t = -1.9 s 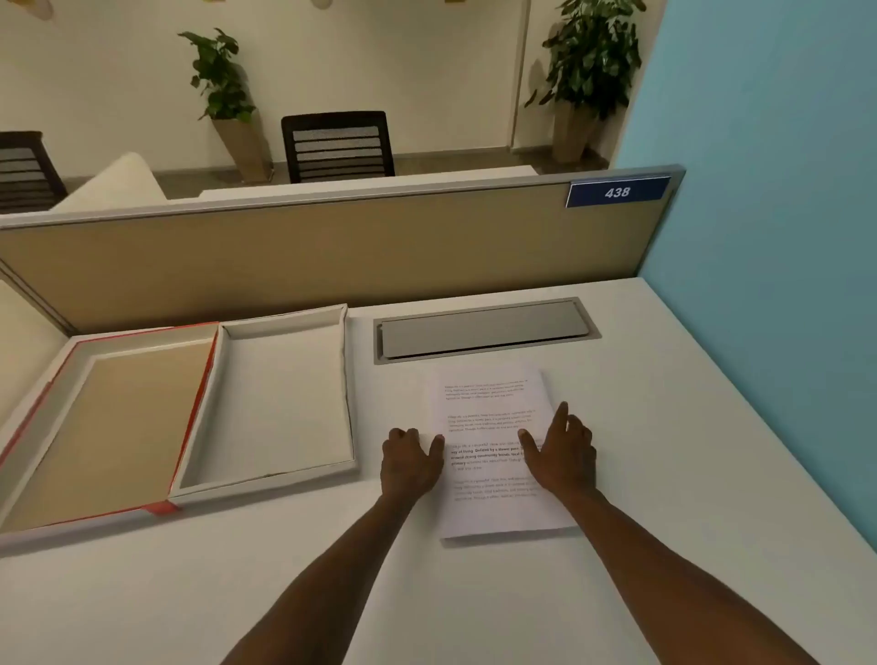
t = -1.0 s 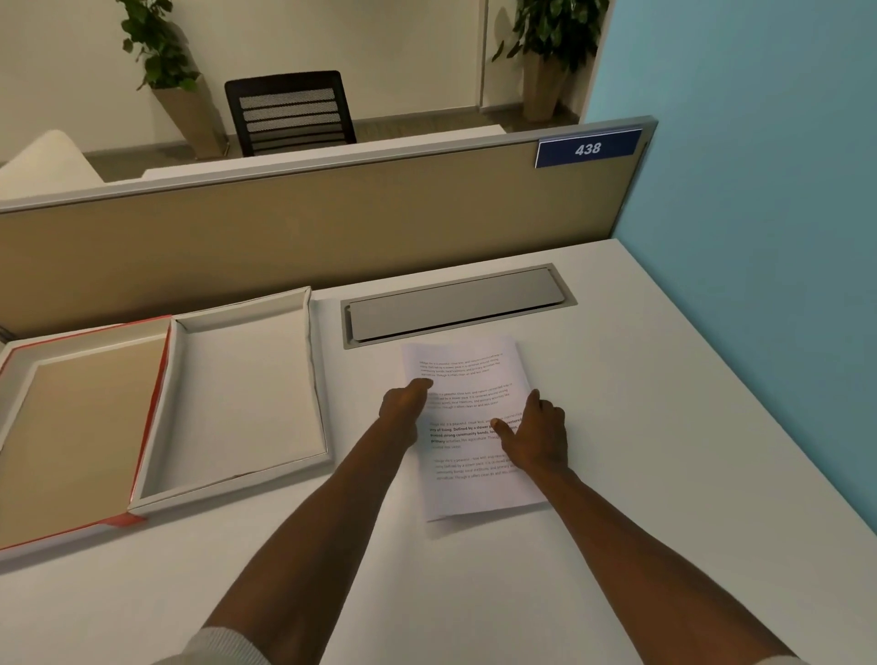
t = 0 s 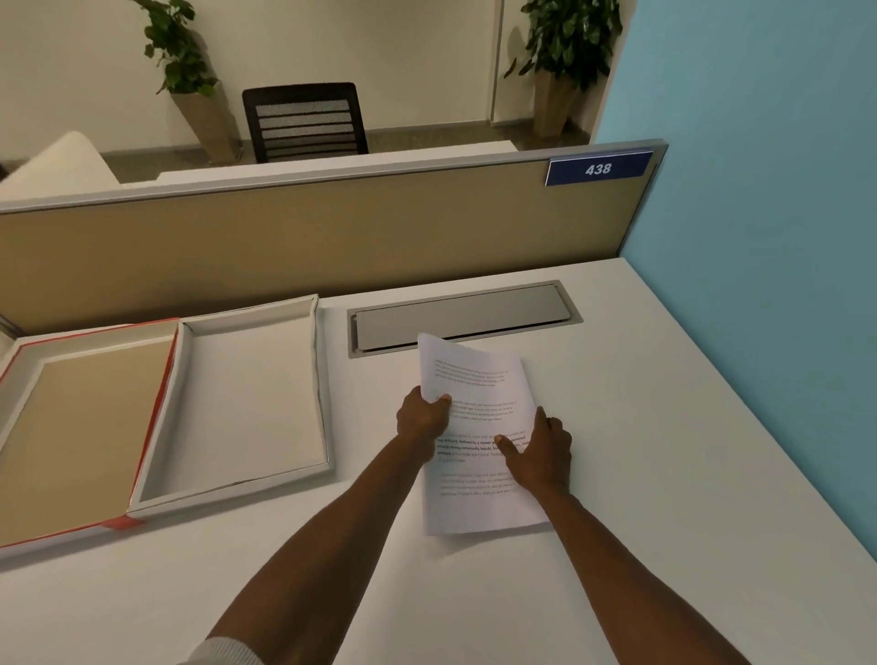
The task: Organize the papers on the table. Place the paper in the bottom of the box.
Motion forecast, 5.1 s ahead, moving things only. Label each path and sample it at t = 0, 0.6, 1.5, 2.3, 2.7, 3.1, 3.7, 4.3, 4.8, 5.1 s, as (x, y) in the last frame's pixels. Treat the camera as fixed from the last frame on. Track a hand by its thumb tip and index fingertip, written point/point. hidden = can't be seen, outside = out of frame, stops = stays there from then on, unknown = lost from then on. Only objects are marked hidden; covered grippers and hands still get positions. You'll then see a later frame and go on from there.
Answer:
stack of printed white paper: (477, 436) (474, 405) (462, 423) (400, 457) (321, 487) (297, 489) (219, 406) (237, 384) (237, 387) (233, 392)
left hand: (450, 392)/(440, 394) (435, 398)/(422, 372) (421, 435)/(396, 404) (355, 472)/(339, 441) (277, 519)/(261, 484) (245, 517)/(230, 475) (167, 411)/(173, 396) (200, 384)/(196, 379) (211, 391)/(182, 365) (206, 383)/(187, 369)
right hand: (497, 434)/(539, 413) (513, 398)/(520, 386) (505, 448)/(524, 418) (457, 463)/(466, 452) (382, 500)/(387, 485) (352, 491)/(369, 464) (265, 385)/(284, 375) (270, 368)/(297, 361) (260, 397)/(298, 353) (261, 404)/(296, 360)

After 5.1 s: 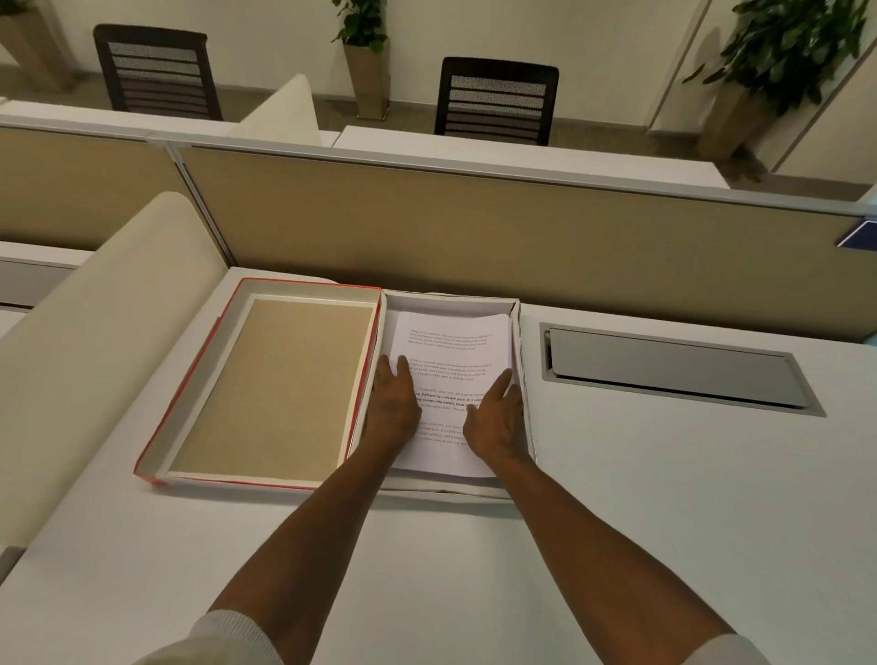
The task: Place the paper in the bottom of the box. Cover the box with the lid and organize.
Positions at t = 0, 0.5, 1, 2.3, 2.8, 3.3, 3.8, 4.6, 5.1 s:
orange-edged box lid: (269, 384) (269, 384) (269, 384) (284, 386) (272, 379) (292, 348) (345, 345) (417, 360) (448, 373)
left hand: (423, 375)/(400, 351) (433, 405)/(402, 372) (436, 402)/(407, 366) (206, 448)/(161, 427) (151, 403)/(146, 385) (222, 378)/(193, 344) (338, 417)/(293, 343) (333, 448)/(333, 444) (377, 455)/(353, 428)
right hand: (464, 409)/(506, 372) (473, 405)/(508, 377) (462, 415)/(484, 367) (334, 507)/(340, 461) (324, 510)/(341, 462) (320, 383)/(334, 369) (335, 308)/(332, 312) (498, 360)/(488, 360) (524, 411)/(533, 396)

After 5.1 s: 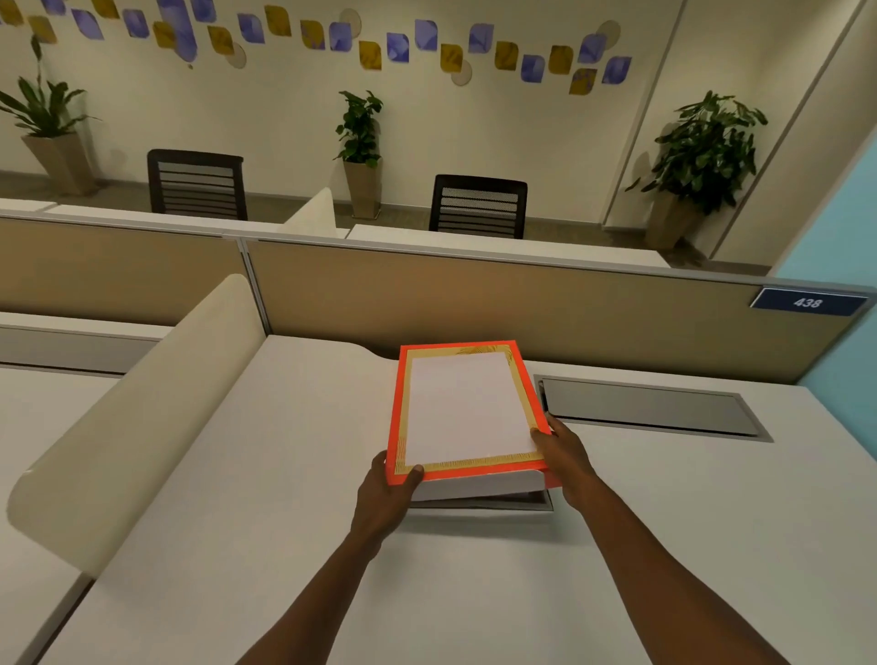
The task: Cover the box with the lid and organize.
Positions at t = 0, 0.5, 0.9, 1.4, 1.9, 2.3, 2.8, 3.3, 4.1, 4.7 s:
orange-edged box lid: (465, 411) (466, 419) (468, 426) (467, 426) (466, 420) (464, 421) (464, 421) (466, 421) (470, 430) (488, 458)
left hand: (421, 468)/(395, 452) (419, 478)/(395, 457) (423, 492)/(401, 469) (417, 461)/(383, 439) (414, 427)/(390, 405) (410, 429)/(392, 406) (426, 436)/(404, 404) (435, 429)/(408, 400) (424, 461)/(395, 420) (511, 282)/(492, 214)
right hand: (532, 431)/(538, 422) (530, 460)/(544, 439) (530, 472)/(548, 449) (524, 461)/(544, 442) (517, 434)/(534, 414) (514, 439)/(533, 419) (503, 435)/(522, 414) (499, 407)/(518, 387) (514, 463)/(541, 436) (605, 292)/(649, 239)

